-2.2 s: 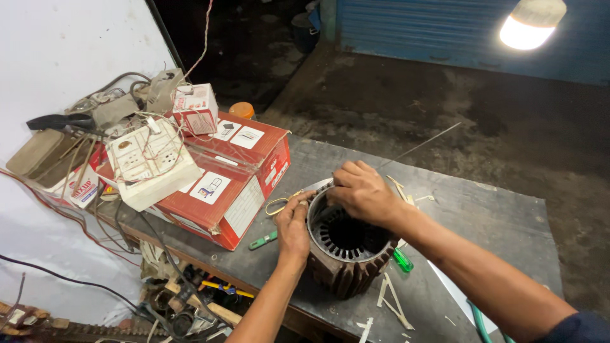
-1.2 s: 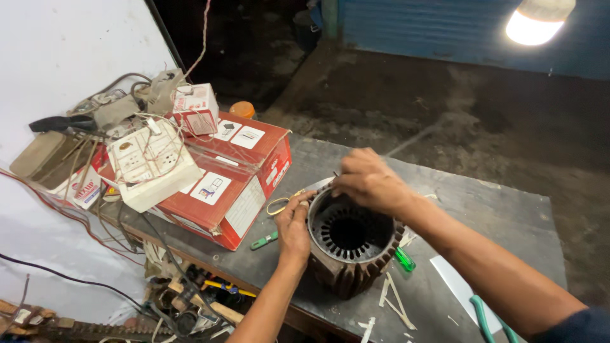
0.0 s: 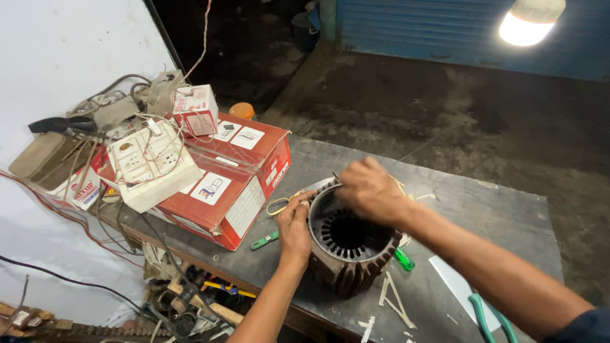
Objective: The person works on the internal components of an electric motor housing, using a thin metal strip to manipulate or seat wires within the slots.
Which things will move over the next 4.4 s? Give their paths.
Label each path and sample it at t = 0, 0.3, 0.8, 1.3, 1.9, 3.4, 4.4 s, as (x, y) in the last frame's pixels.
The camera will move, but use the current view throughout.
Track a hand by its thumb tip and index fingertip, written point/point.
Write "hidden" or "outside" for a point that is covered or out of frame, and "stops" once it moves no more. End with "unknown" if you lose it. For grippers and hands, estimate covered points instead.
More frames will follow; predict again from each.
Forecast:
finned electric motor housing: (351, 240) (350, 239) (353, 240) (351, 240) (351, 240) (339, 233) (339, 234)
thin metal strip (hacksaw blade): (402, 159) (398, 165) (403, 157) (402, 182) (411, 201) (417, 250) (413, 247)
left hand: (305, 204)/(314, 193) (305, 204)/(314, 193) (306, 205)/(315, 195) (305, 204)/(315, 194) (328, 210)/(337, 186) (302, 198)/(306, 187) (300, 197)/(307, 187)
right hand: (346, 201)/(342, 197) (341, 205)/(340, 205) (347, 192)/(347, 186) (342, 218)/(343, 210) (384, 205)/(400, 192) (344, 224)/(329, 210) (338, 215)/(334, 214)

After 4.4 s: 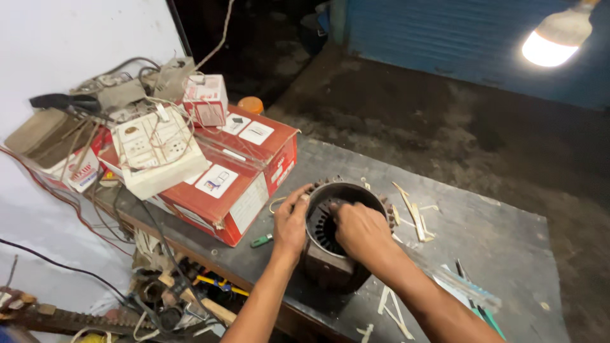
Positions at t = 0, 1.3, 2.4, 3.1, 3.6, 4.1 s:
thin metal strip (hacksaw blade): (416, 256) (419, 252) (417, 237) (432, 248) (422, 247) (418, 243)
right hand: (342, 219)/(338, 217) (341, 235)/(324, 224) (345, 222)/(331, 211) (353, 224)/(352, 221) (350, 218)/(343, 208) (346, 223)/(343, 221)

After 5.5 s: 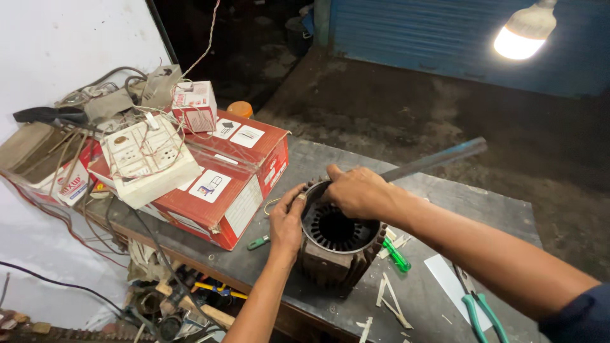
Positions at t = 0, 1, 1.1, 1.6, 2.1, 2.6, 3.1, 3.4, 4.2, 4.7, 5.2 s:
thin metal strip (hacksaw blade): (404, 171) (453, 231) (451, 225) (440, 201) (420, 202) (412, 201) (417, 222) (395, 213) (417, 209) (397, 173) (369, 159)
right hand: (341, 202)/(330, 202) (373, 204)/(372, 200) (371, 198)/(372, 193) (366, 190)/(368, 186) (354, 196)/(350, 188) (359, 192)/(358, 190) (350, 192)/(350, 186) (336, 203)/(335, 191) (351, 194)/(354, 188) (334, 188)/(335, 182) (324, 185)/(324, 184)

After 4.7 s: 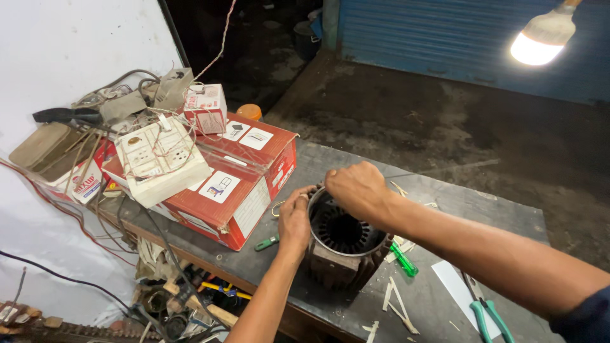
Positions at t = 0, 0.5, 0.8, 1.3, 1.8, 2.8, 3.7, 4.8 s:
thin metal strip (hacksaw blade): (405, 175) (377, 162) (383, 141) (369, 162) (441, 141) (418, 149) (415, 245) (397, 187)
left hand: (303, 195)/(315, 189) (302, 194)/(316, 188) (301, 199)/(314, 189) (298, 197)/(310, 190) (312, 193)/(317, 189) (314, 197)/(316, 189) (320, 195)/(340, 181) (296, 233)/(297, 218)
right hand: (342, 190)/(343, 184) (332, 187)/(332, 186) (352, 180)/(352, 173) (319, 193)/(322, 194) (383, 184)/(380, 182) (366, 190)/(369, 186) (378, 219)/(410, 191) (355, 184)/(356, 154)

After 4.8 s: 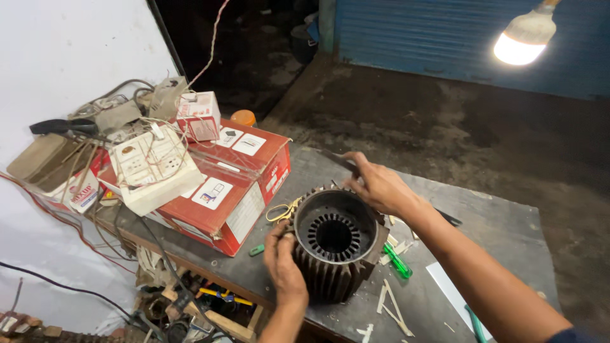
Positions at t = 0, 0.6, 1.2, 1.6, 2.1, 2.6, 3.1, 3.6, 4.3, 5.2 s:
thin metal strip (hacksaw blade): (386, 187) (396, 224) (414, 227) (433, 202) (382, 160) (357, 146) (375, 169) (366, 165) (367, 166) (337, 181)
left hand: (286, 236)/(287, 221) (295, 214)/(299, 198) (292, 214)/(299, 199) (296, 211)/(300, 198) (320, 212)/(323, 206) (321, 215)/(319, 206) (312, 215)/(314, 187) (310, 215)/(314, 188) stops
right hand: (343, 185)/(344, 155) (351, 247)/(326, 232) (352, 222)/(351, 217) (378, 211)/(363, 205) (356, 184)/(339, 164) (343, 175)/(337, 159) (358, 187)/(360, 184) (350, 187)/(353, 180) (346, 188)/(352, 181) (335, 213)/(340, 196)

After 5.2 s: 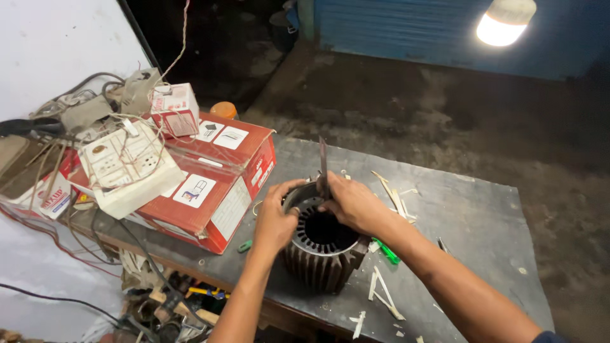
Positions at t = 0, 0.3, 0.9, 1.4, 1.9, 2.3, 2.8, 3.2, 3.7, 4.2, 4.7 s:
thin metal strip (hacksaw blade): (324, 176) (327, 164) (334, 162) (327, 170) (322, 182) (323, 177) (329, 173) (324, 178) (378, 155) (386, 154) (378, 157)
right hand: (324, 208)/(328, 191) (323, 198)/(329, 179) (326, 201)/(334, 180) (323, 203)/(328, 177) (322, 209)/(326, 182) (324, 211)/(325, 188) (325, 208)/(331, 185) (323, 204)/(330, 179) (357, 174)/(362, 156) (363, 173)/(371, 155) (362, 175)/(365, 158)

